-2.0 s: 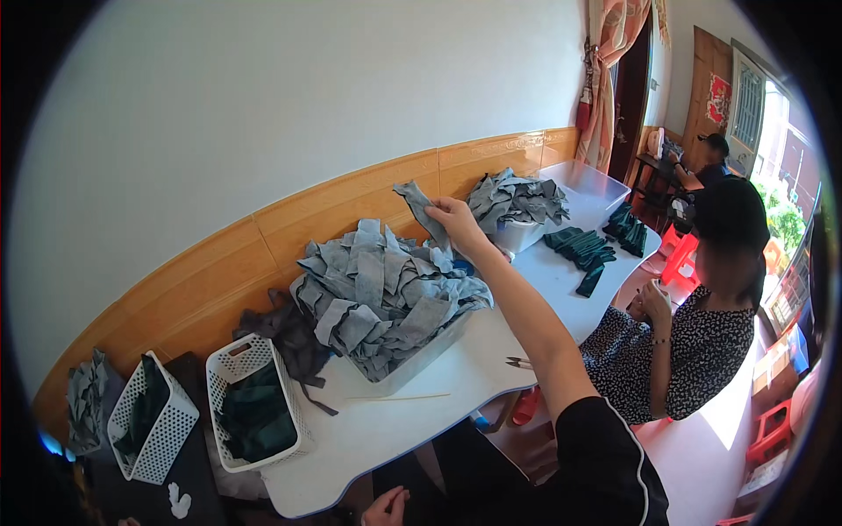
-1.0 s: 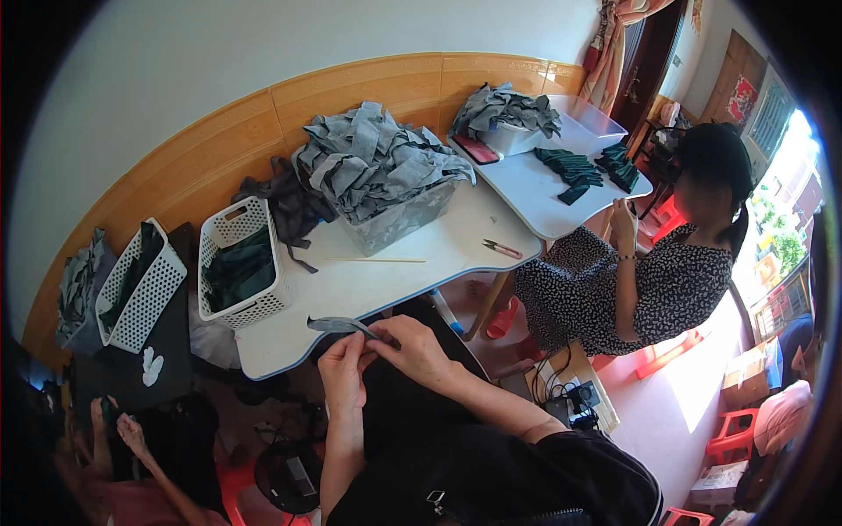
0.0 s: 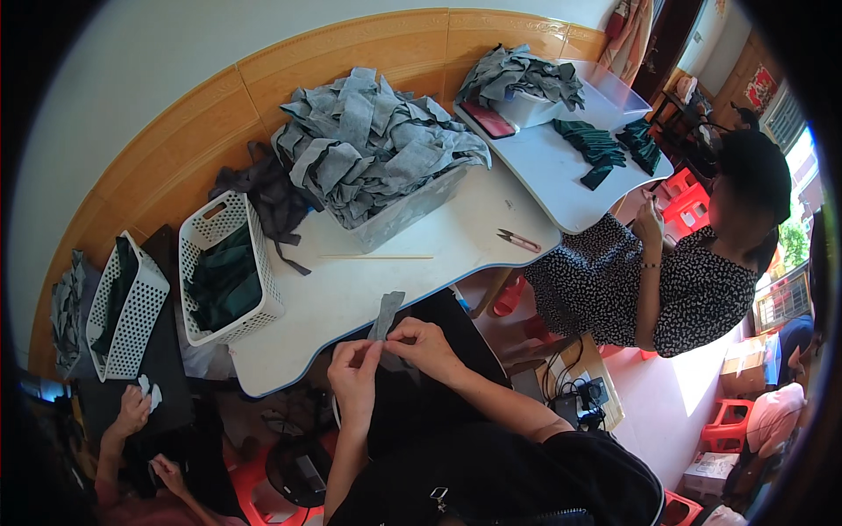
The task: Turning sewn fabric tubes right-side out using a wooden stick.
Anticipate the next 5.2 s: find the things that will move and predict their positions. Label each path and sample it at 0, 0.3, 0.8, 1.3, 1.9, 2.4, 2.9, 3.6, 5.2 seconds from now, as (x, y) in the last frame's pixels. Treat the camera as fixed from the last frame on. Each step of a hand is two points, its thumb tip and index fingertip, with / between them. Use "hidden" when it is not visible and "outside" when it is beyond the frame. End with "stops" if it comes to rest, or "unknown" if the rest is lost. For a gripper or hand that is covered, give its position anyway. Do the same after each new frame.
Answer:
gray-backed green fabric tube: (383, 325) (382, 322) (368, 328) (379, 341) (389, 344) (378, 329) (377, 348) (357, 362) (367, 331)
left hand: (373, 344)/(369, 342) (371, 340)/(373, 343) (379, 340)/(381, 342) (376, 342)/(382, 338) (382, 336)/(389, 335) (380, 334)/(397, 334) (370, 332)/(375, 353) (338, 343)/(341, 340) (380, 350)/(380, 347)
right hand: (387, 346)/(389, 341) (383, 347)/(390, 346) (384, 339)/(381, 330) (385, 343)/(382, 334) (391, 336)/(380, 327) (387, 331)/(381, 323) (381, 352)/(385, 358) (430, 362)/(396, 354) (388, 344)/(385, 333)

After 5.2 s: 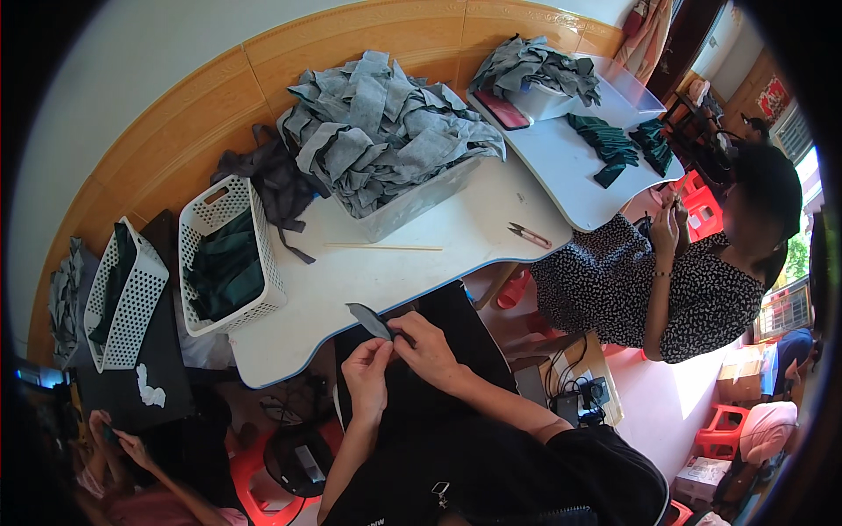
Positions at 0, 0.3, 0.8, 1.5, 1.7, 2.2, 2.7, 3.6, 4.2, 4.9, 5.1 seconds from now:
gray-backed green fabric tube: (372, 323) (370, 330) (383, 339) (391, 347) (394, 350) (395, 342) (393, 333) (397, 337) (375, 368) (382, 362) (378, 347)
left hand: (385, 344)/(386, 340) (374, 336)/(378, 332) (392, 340)/(397, 337) (392, 343)/(399, 340) (400, 345)/(407, 342) (387, 336)/(403, 335) (389, 331)/(380, 331) (389, 345)/(388, 344) (378, 359)/(380, 353) (398, 362)/(400, 348) (383, 354)/(379, 331)
right hand: (394, 338)/(391, 326) (395, 341)/(389, 332) (397, 342)/(390, 331) (397, 345)/(387, 332) (398, 344)/(389, 329) (401, 343)/(394, 330) (396, 340)/(395, 328) (399, 342)/(396, 339) (402, 353)/(385, 370) (393, 363)/(395, 378) (401, 344)/(391, 365)

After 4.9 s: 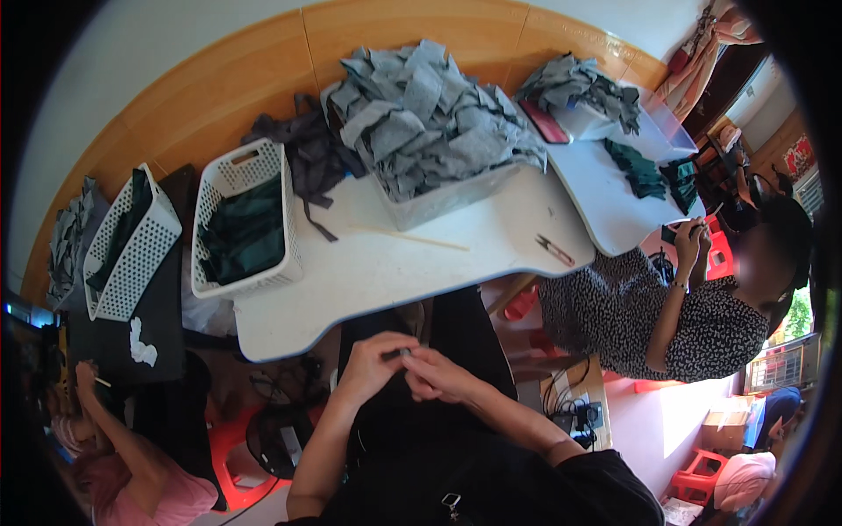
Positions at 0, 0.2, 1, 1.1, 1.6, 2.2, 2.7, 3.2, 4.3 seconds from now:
gray-backed green fabric tube: (396, 354) (395, 338) (391, 351) (403, 352) (384, 278) (363, 252) stops
gray-backed green fabric tube: hidden hidden hidden hidden hidden (428, 80) (420, 121) (396, 288) (390, 307)
left hand: (409, 356)/(414, 342) (397, 346)/(396, 322) (381, 331)/(379, 325) (390, 329)/(388, 321) (333, 265)/(330, 259) (400, 340)/(400, 332) (376, 309)/(376, 294) (375, 304)/(371, 289) (386, 311)/(391, 304)
right hand: (405, 356)/(403, 371) (416, 338)/(403, 358) (434, 359)/(420, 346) (413, 361)/(401, 363) (452, 282)/(444, 274) (424, 104)/(443, 111) (437, 143)/(436, 145) (399, 309)/(397, 309) (401, 324)/(396, 313)

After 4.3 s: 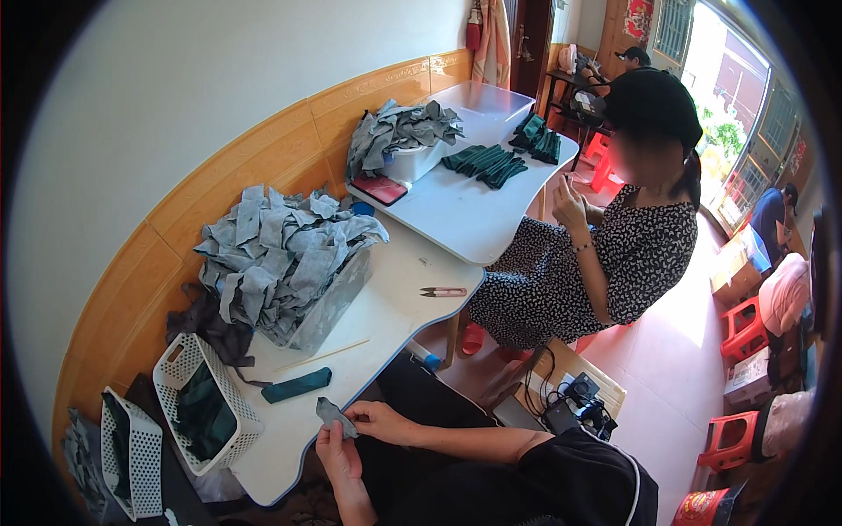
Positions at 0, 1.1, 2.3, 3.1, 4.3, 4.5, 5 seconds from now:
gray-backed green fabric tube: (335, 418) (348, 427) (350, 404) (362, 437) (298, 395) stops
left hand: (332, 423)/(335, 415) (333, 423)/(340, 414) (352, 416)/(351, 415) (352, 432)/(347, 421) (314, 438)/(282, 434) (349, 463)/(331, 452) (356, 471)/(343, 462)
right hand: (351, 426)/(343, 419) (358, 423)/(345, 415) (360, 409)/(354, 399) (356, 415)/(365, 427) (388, 417)/(383, 422) (435, 353)/(427, 360) (453, 164)/(447, 161)

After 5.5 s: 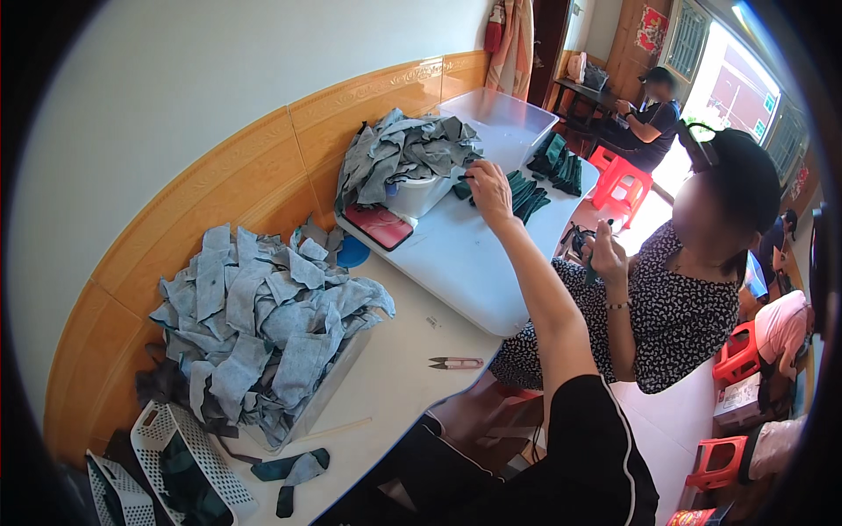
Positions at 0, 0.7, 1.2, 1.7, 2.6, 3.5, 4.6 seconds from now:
dark green fabric tube: (464, 188) (396, 494) (410, 506) (415, 479) (429, 478) (435, 471) (348, 486)
thin wooden stick: (324, 431) (324, 431) (324, 431) (324, 431) (324, 431) (324, 431) (387, 419)
left hand: outside (390, 510)/(380, 481) (407, 514)/(408, 496) (419, 489)/(417, 471) (423, 484)/(425, 473) (429, 483)/(454, 476) (320, 468)/(328, 451)
right hand: (470, 180)/(469, 175) (386, 466)/(376, 455) (403, 482)/(389, 464) (443, 402)/(395, 412) (433, 439)/(409, 406) (428, 425)/(412, 404) (437, 442)/(430, 435)

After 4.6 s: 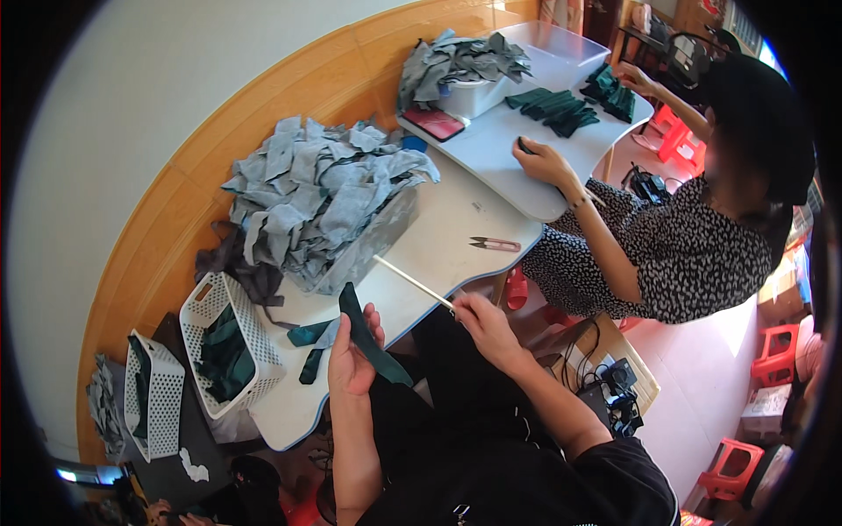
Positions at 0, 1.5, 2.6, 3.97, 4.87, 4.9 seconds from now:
dark green fabric tube: (366, 342) (401, 310) (396, 321) (395, 297) (412, 336) (412, 336)
thin wooden stick: (416, 284) (457, 335) (451, 336) (454, 342) (470, 344) (471, 344)
left hand: (345, 317)/(356, 306) (403, 295)/(398, 270) (397, 304)/(395, 281) (411, 299)/(398, 273) (502, 156)/(490, 165) (503, 157)/(492, 164)
right hand: (457, 315)/(452, 308) (508, 352)/(502, 339) (503, 356)/(497, 342) (479, 360)/(477, 356) stops

